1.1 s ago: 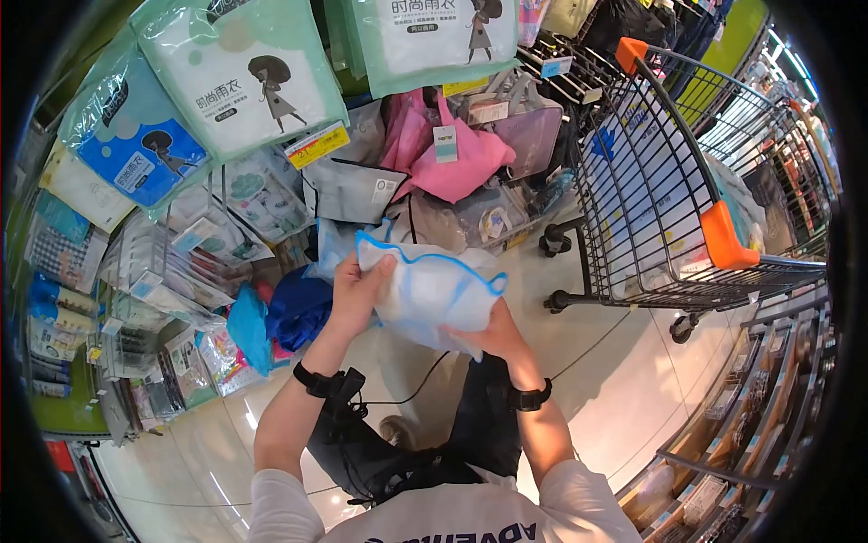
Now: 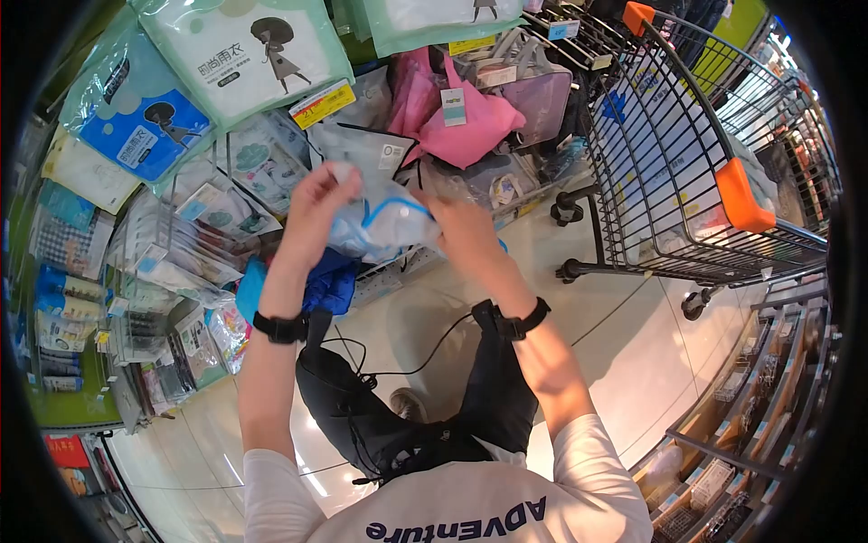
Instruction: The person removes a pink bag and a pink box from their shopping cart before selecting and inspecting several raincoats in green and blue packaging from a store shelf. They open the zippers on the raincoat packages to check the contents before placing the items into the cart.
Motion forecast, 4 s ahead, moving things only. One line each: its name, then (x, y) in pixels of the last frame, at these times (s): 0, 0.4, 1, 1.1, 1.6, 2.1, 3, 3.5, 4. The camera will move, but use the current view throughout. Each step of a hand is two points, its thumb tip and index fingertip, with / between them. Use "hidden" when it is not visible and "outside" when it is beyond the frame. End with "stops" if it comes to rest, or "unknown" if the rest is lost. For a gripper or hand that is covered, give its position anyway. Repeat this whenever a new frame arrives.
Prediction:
white mesh bag with blue trim: (397, 225) (370, 164) (371, 219) (371, 224) (368, 213) (366, 234) (402, 191) (408, 233) (408, 233)
left hand: (356, 182)/(359, 178) (330, 116)/(333, 118) (316, 131)/(322, 131) (316, 132)/(324, 131) (328, 121)/(331, 113) (318, 149)/(329, 136) (366, 173)/(358, 156) (390, 163)/(380, 151) (347, 173)/(345, 172)
right hand: (442, 227)/(419, 192) (413, 189)/(405, 156) (394, 218)/(386, 189) (396, 221)/(386, 195) (387, 214)/(382, 191) (394, 230)/(387, 205) (356, 294)/(416, 204) (372, 310)/(448, 245) (446, 224)/(448, 209)

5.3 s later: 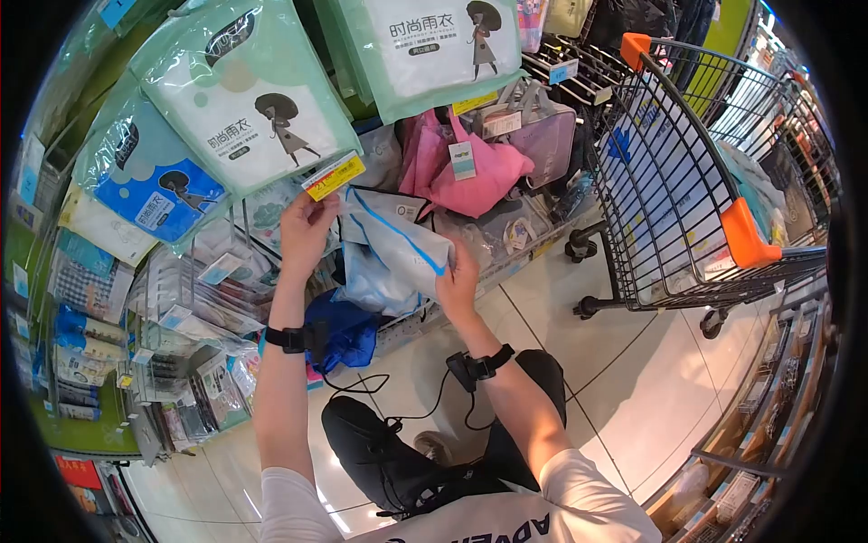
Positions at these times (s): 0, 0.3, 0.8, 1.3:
white mesh bag with blue trim: (397, 246) (397, 245) (383, 234) (375, 228)
left hand: (337, 205)/(332, 189) (343, 191)/(334, 177) (326, 170)/(318, 162) (355, 291)/(353, 280)
right hand: (444, 256)/(443, 237) (444, 257)/(441, 240) (418, 223)/(417, 207) (418, 224)/(433, 213)

